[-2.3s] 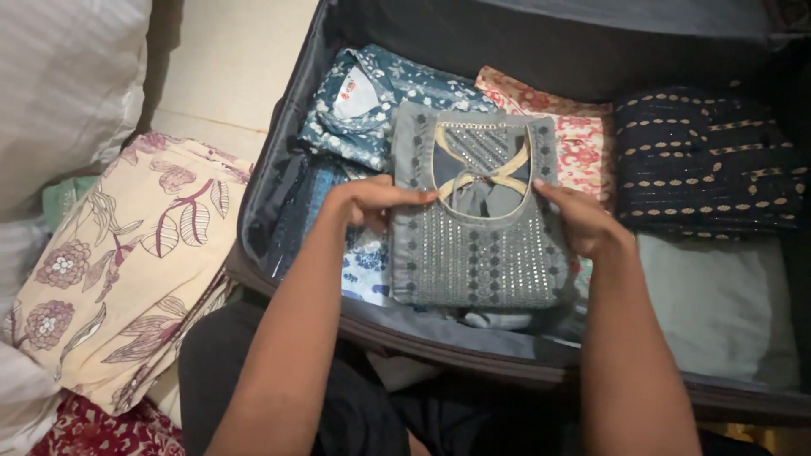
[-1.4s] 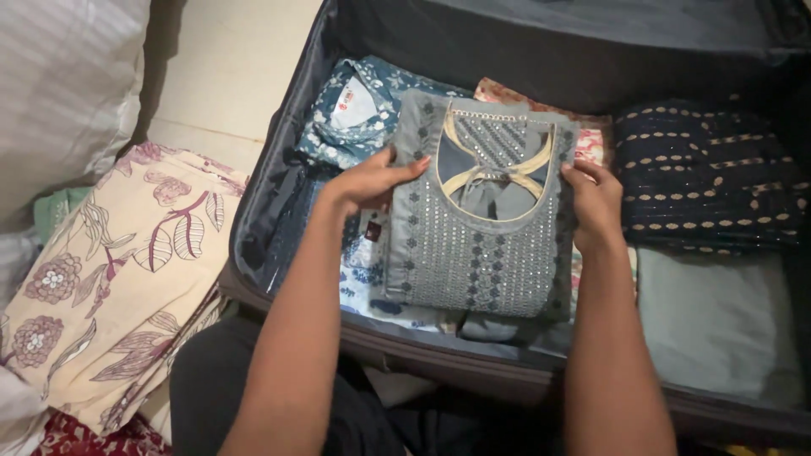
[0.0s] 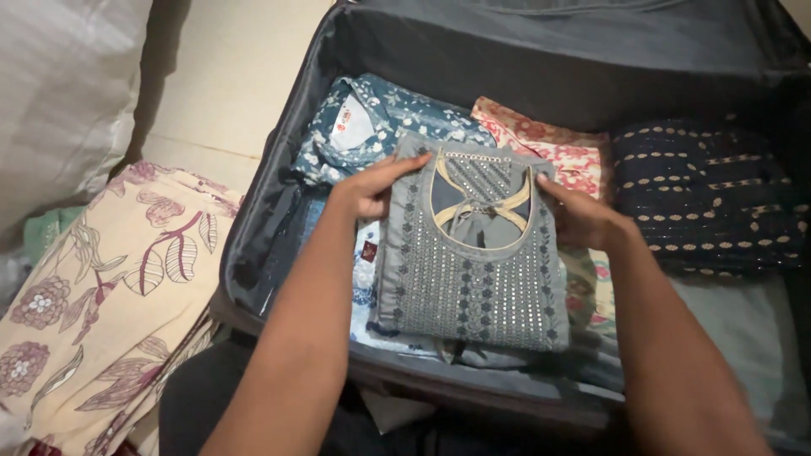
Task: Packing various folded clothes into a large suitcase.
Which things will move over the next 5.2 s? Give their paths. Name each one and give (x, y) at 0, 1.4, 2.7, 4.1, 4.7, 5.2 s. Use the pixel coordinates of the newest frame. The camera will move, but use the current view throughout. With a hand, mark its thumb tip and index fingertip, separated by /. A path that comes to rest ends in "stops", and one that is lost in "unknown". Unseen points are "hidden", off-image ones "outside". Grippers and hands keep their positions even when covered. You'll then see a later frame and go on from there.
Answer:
folded grey embroidered kurta: (471, 246) (475, 220) (478, 226) (478, 225) (474, 221) (503, 183)
left hand: (425, 158)/(429, 160) (486, 206)/(460, 151) (468, 307)/(457, 207) (438, 203)/(424, 207) (433, 213)/(409, 174) (388, 134)/(408, 119)
right hand: (540, 179)/(527, 203) (485, 218)/(500, 173) (475, 281)/(477, 221) (549, 201)/(541, 217) (548, 207)/(542, 218) (605, 190)/(585, 174)

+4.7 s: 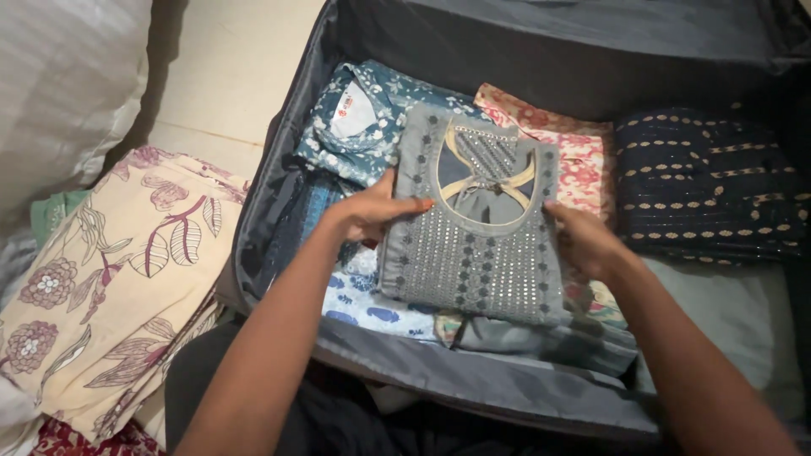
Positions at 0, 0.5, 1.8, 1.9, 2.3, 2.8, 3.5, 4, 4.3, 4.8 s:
folded grey embroidered kurta: (474, 218) (503, 179) (466, 214) (459, 214) (474, 213) (470, 213) (483, 210) stops
left hand: (432, 209)/(408, 168) (386, 128)/(407, 112) (435, 163)/(431, 121) (440, 167)/(439, 124) (434, 181)/(427, 136) (442, 173)/(426, 134) (431, 208)/(390, 157) (429, 200)/(398, 167) (426, 242)/(409, 140) (415, 182)/(412, 145)
right hand: (550, 204)/(543, 215) (608, 187)/(588, 171) (556, 185)/(591, 164) (505, 178)/(534, 144) (414, 183)/(437, 141) (521, 188)/(540, 161) (561, 208)/(562, 205) (574, 212)/(574, 221) (556, 202)/(570, 208) (396, 239)/(425, 191)

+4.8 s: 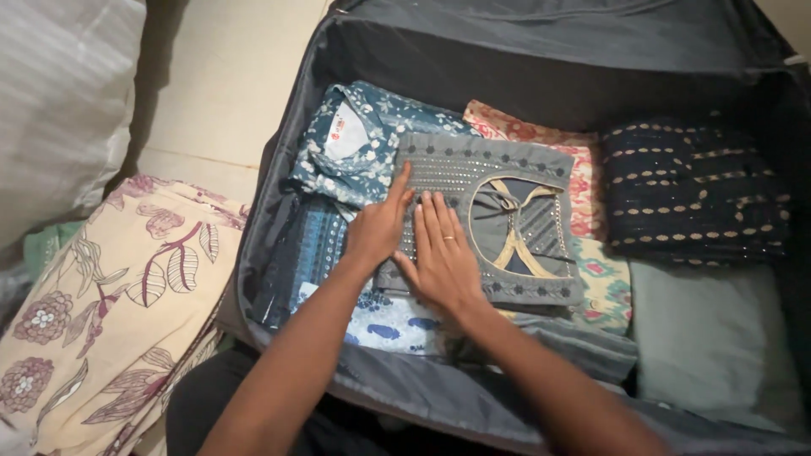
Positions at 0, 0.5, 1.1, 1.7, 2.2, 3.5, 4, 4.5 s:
folded grey embroidered kurta: (482, 219) (479, 219) (479, 218) (487, 214) (494, 205) (520, 184) (495, 207) (496, 227)
left hand: (410, 197)/(407, 162) (413, 199)/(411, 165) (413, 187)/(408, 200) (432, 202)/(445, 206) (442, 187)/(465, 193) (439, 217)/(455, 226) (443, 254)/(448, 245) (443, 220)/(442, 234)
right hand: (395, 253)/(421, 206) (480, 274)/(495, 215) (558, 222)/(561, 241) (571, 226)/(593, 211) (474, 282)/(469, 262) (573, 209)/(636, 144) (556, 224)/(587, 172) (553, 235)/(542, 219)

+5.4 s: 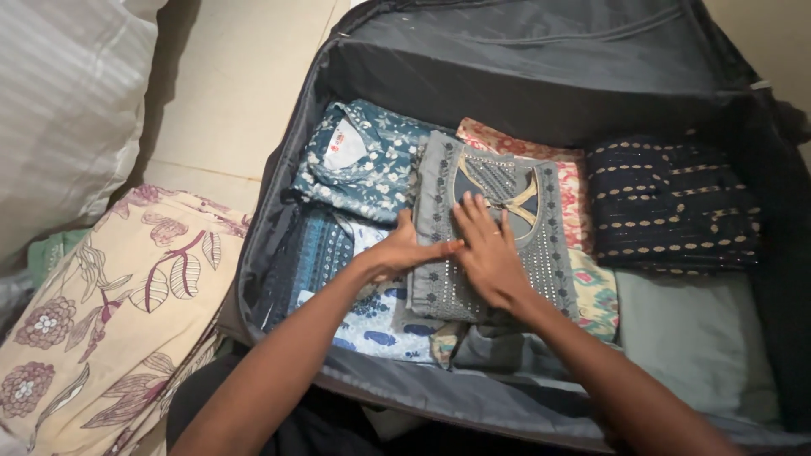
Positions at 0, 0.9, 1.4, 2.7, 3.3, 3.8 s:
folded grey embroidered kurta: (492, 231) (494, 228) (470, 223) outside outside outside
left hand: (456, 247)/(415, 208) (456, 241)/(423, 197) (406, 261)/(384, 175) outside outside outside
right hand: (455, 247)/(461, 204) (544, 229)/(543, 225) (557, 252)/(536, 202) outside outside outside

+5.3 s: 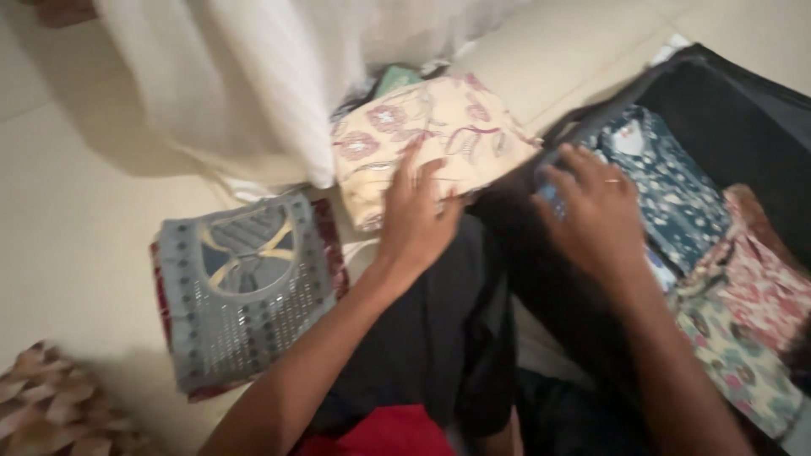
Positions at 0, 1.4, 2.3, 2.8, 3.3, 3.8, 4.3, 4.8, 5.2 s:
folded white and blue paisley clothes bundle: (659, 269) (581, 288) (605, 279) (665, 295) outside (708, 273) (692, 290) (693, 291) (665, 310)
left hand: (454, 193)/(441, 161) (593, 234)/(554, 232) (603, 192)/(556, 222) (586, 177)/(549, 191) (612, 209)/(586, 210) (638, 210)/(635, 252) (651, 271)/(631, 252) (652, 258)/(616, 237) (626, 260)/(579, 251)
right hand: (540, 201)/(552, 170) (659, 299)/(664, 312) (639, 293)/(642, 277) (745, 289)/(747, 266) outside (763, 335)/(739, 341) (721, 353)/(709, 370) (730, 333)/(712, 343) (711, 357)/(730, 358)

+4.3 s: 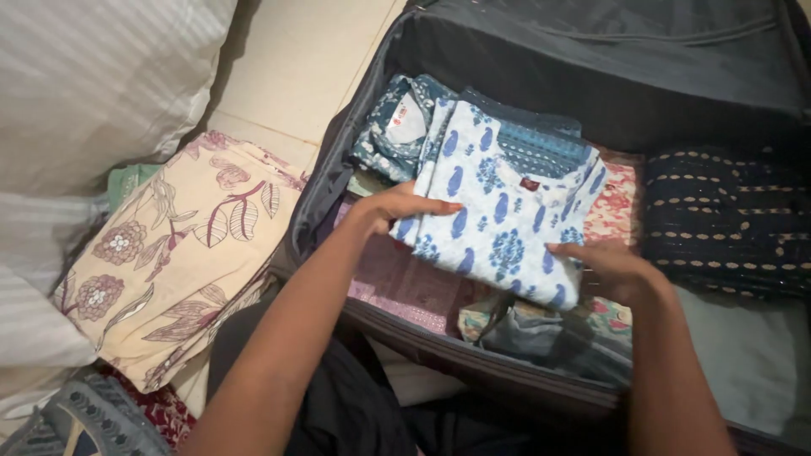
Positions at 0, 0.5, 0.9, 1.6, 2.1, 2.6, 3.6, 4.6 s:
folded white and blue paisley clothes bundle: (504, 205) (505, 204) (498, 234) (498, 228) (495, 231) (493, 233) (496, 226) (518, 193)
left hand: (456, 213)/(449, 193) (452, 198)/(430, 186) (445, 205)/(413, 214) (465, 145)/(460, 120) (460, 145)/(452, 114) (456, 147)/(430, 129) (460, 190)/(412, 185) (464, 213)/(454, 187)
right hand: (557, 246)/(563, 260) (555, 223)/(555, 234) (553, 253)/(573, 239) (592, 189)/(598, 182) (589, 187)/(601, 181) (582, 190)/(586, 200) (559, 208)/(553, 207) (576, 193)/(584, 203)

